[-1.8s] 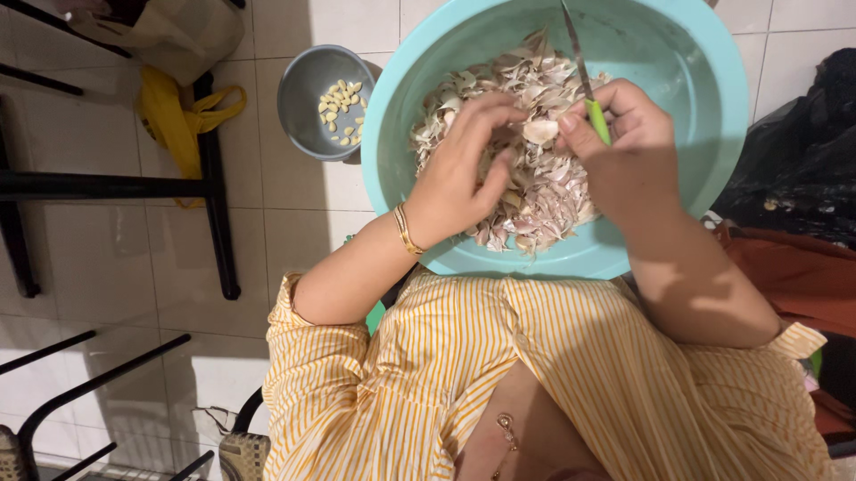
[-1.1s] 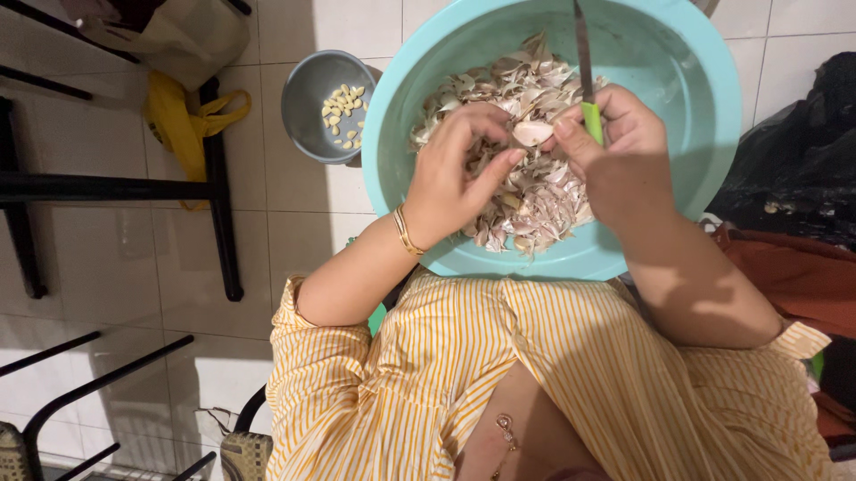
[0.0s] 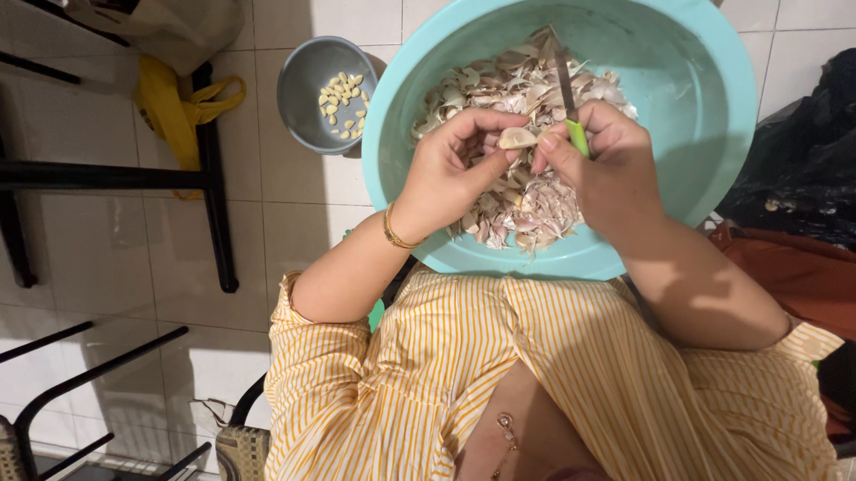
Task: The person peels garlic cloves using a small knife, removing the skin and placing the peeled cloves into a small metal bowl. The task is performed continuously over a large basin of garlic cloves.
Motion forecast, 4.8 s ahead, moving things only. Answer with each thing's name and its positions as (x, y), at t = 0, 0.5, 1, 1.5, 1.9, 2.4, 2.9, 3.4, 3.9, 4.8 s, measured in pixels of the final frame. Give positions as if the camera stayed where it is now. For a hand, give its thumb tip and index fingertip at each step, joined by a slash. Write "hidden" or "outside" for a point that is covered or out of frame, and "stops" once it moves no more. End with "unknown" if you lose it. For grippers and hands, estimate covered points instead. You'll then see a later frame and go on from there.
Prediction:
small knife with green handle: (571, 112) (561, 113) (551, 115) (520, 143) stops
left hand: (512, 156)/(520, 123) (508, 155)/(519, 120) (516, 154)/(521, 113) (494, 146)/(493, 131) (485, 145)/(491, 126) (484, 141)/(494, 127) (485, 133)/(492, 118) (487, 132)/(497, 94) (496, 148)/(503, 122) (503, 153)/(505, 135)
right hand: (536, 126)/(543, 126) (536, 134)/(539, 137) (534, 142)/(533, 145) (535, 163)/(526, 123) (526, 166)/(516, 123) (524, 167)/(515, 123) (524, 164)/(515, 121) (526, 156)/(520, 113) (529, 158)/(521, 111) (528, 160)/(522, 123)

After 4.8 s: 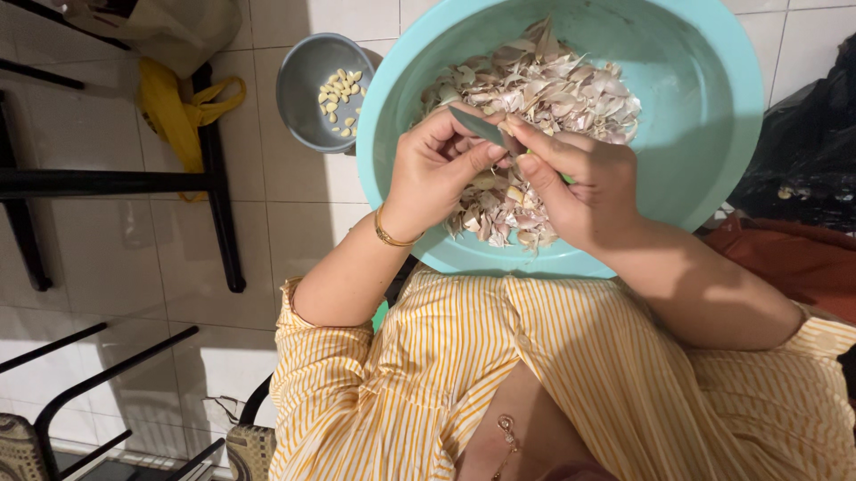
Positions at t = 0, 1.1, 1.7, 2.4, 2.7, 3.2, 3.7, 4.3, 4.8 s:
small knife with green handle: (514, 146) (516, 142) (527, 131) (524, 142) (519, 150) (538, 126) (578, 76) (524, 144) (529, 144)
garlic clove: (504, 136) (509, 140) (511, 142) (511, 146) (515, 154) (513, 160) (508, 160) (462, 102) (450, 99)
left hand: (497, 149)/(499, 131) (500, 153)/(500, 134) (501, 153)/(505, 128) (496, 145)/(512, 120) (503, 156)/(505, 130) (508, 179)/(506, 152) (504, 182)/(513, 137) (458, 124)/(449, 79) (449, 121)/(435, 79)
right hand: (522, 156)/(515, 119) (524, 156)/(526, 127) (540, 145)/(535, 120) (538, 155)/(530, 134) (536, 158)/(526, 141) (552, 137)/(545, 116) (595, 98)/(580, 72) (533, 158)/(535, 95) (541, 151)/(546, 93)

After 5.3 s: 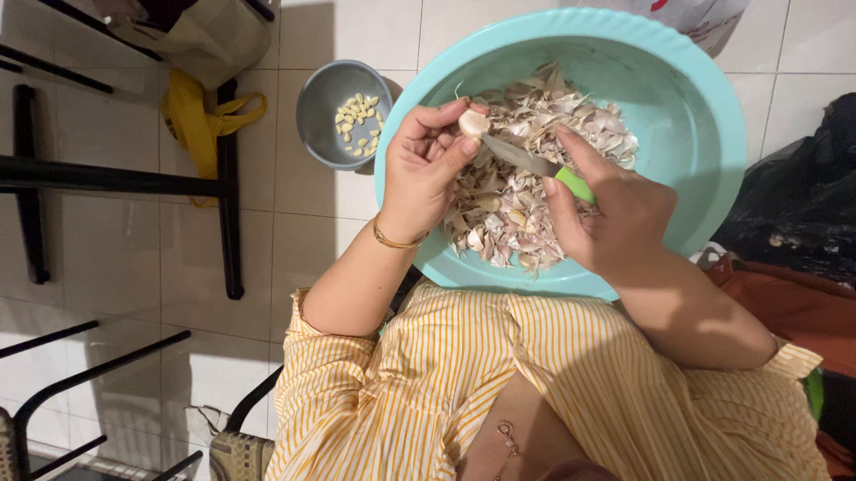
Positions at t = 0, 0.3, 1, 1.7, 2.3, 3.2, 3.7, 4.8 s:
small knife with green handle: (547, 168) (547, 167) (548, 163) (547, 165) (573, 165) (573, 161) stops
garlic clove: (473, 124) (477, 125) (487, 133) (487, 140) (530, 174) (534, 174) (537, 179) (532, 170)
left hand: (472, 144)/(461, 109) (476, 145)/(467, 108) (483, 154)/(474, 120) (480, 152)/(482, 118) (524, 186)/(541, 156) (528, 190)/(532, 147) (530, 192)/(525, 162) (535, 180)/(535, 163)
right hand: (551, 176)/(563, 127) (554, 180)/(561, 134) (551, 176)/(556, 129) (560, 171)/(540, 154) (552, 170)/(562, 160) stops

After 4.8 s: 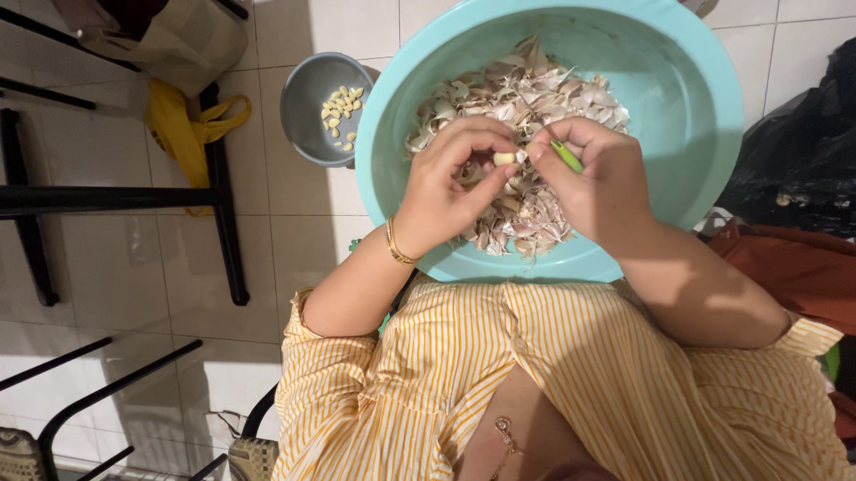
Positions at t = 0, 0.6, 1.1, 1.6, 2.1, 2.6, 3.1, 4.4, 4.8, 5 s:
garlic clove: (506, 158) (493, 148) (488, 142) (486, 138) (480, 133) (491, 140) (477, 144) hidden hidden hidden
left hand: (508, 168)/(505, 150) (482, 145)/(493, 130) (487, 152)/(486, 128) (475, 142)/(479, 119) (473, 135)/(479, 115) (477, 143)/(485, 124) (464, 154)/(469, 136) (272, 112)/(272, 104) (406, 225)/(405, 209) (461, 281)/(477, 256)
right hand: (533, 150)/(532, 147) (541, 138)/(542, 134) (542, 138)/(545, 136) (549, 137)/(556, 137) (546, 144)/(552, 141) (540, 142)/(548, 137) (536, 140)/(541, 134) (526, 148)/(527, 138) (540, 140)/(538, 135) (549, 144)/(544, 138)

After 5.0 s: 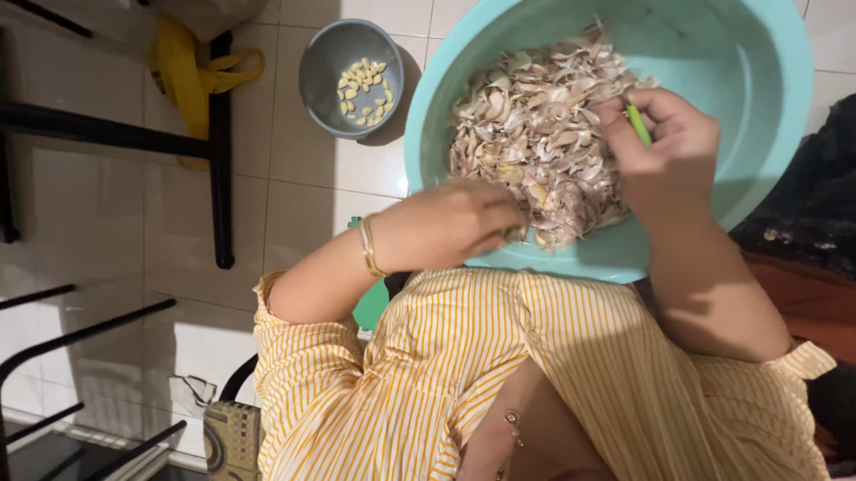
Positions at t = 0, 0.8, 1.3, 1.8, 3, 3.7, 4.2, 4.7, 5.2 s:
small knife with green handle: (629, 103) (621, 106) (610, 113) (585, 135) (570, 130) stops
garlic clove: hidden hidden hidden (563, 139) (549, 118) (551, 130) (549, 135) stops
left hand: (504, 246)/(524, 222) (520, 229)/(522, 214) (530, 224)/(543, 209) (562, 150)/(567, 126) (533, 135)/(543, 105) (536, 135)/(534, 129) (536, 133)/(535, 126) (538, 138)/(537, 131) (539, 142)/(535, 135)
right hand: (610, 116)/(605, 111) (601, 109)/(602, 108) (595, 129)/(595, 117) (561, 149)/(567, 120) (571, 144)/(570, 94) (569, 148)/(566, 106) (567, 146)/(565, 106) (567, 147)/(565, 111) (567, 147)/(573, 118)

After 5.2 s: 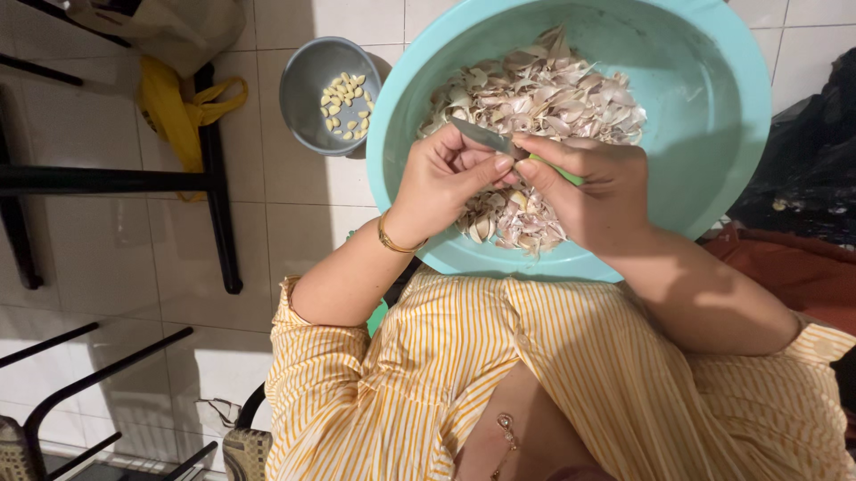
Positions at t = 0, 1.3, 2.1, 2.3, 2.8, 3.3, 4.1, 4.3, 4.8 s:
small knife with green handle: (519, 152) (543, 131) hidden hidden hidden hidden (513, 157) stops
garlic clove: (512, 158) (512, 156) (494, 137) (492, 132) (491, 136) stops
left hand: (498, 161)/(495, 154) (504, 165)/(513, 138) (489, 152)/(489, 111) (486, 151)/(486, 110) (486, 150)/(481, 118) (486, 151)/(481, 118) (487, 152)/(484, 118) stops
right hand: (523, 166)/(525, 139) (552, 147)/(545, 125) (539, 160)/(519, 121) (527, 166)/(507, 128) (524, 166)/(506, 135) (526, 167)/(509, 136) stops

